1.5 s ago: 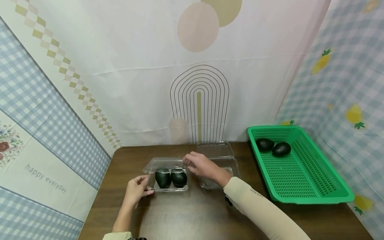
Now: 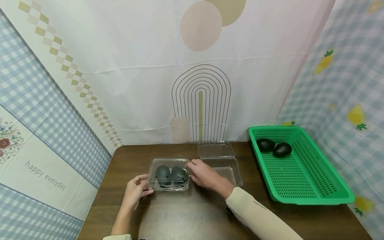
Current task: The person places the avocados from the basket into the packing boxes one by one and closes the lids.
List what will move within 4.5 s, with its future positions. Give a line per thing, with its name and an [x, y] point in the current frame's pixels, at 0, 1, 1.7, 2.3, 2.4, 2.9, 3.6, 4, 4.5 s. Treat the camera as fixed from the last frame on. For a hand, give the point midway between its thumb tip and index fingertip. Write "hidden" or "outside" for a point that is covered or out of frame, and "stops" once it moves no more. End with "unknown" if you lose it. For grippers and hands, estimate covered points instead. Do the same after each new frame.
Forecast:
right hand: [189, 171] [191, 180] [190, 181] [189, 182] [189, 182] [189, 182] [189, 182] [189, 183] [195, 180]

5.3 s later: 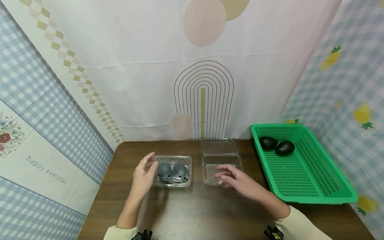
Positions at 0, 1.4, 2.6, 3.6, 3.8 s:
left hand: [158, 157] [200, 169] [205, 171] stops
right hand: [220, 171] [261, 158] [278, 146] [283, 146] [283, 146]

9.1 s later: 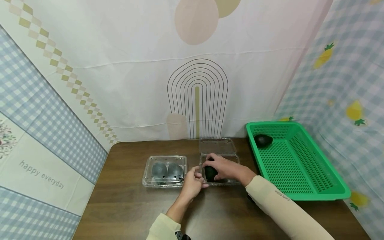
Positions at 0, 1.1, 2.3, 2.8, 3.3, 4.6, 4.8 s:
right hand: [209, 173] [210, 171] [241, 149] [259, 140] [262, 133] [264, 139] [264, 139]

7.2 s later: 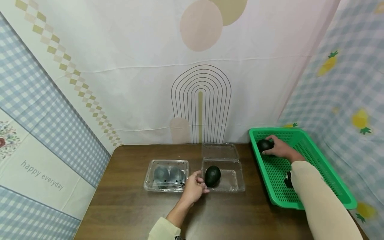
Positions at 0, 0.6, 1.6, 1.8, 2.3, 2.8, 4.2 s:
dark green avocado: [265, 145] [269, 143] [258, 149] [253, 152] [240, 160] [232, 165] [225, 173]
right hand: [265, 145] [269, 142] [256, 149] [252, 152] [239, 159] [232, 164] [225, 172]

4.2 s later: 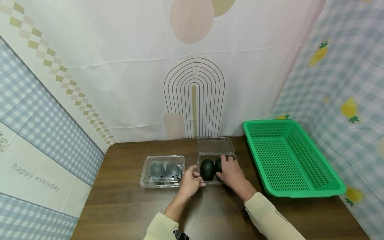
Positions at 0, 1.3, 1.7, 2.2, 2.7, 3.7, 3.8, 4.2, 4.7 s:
right hand: [221, 165] [229, 144] [229, 140] [231, 137] [230, 143] [235, 141] [235, 139] [235, 132] [236, 132]

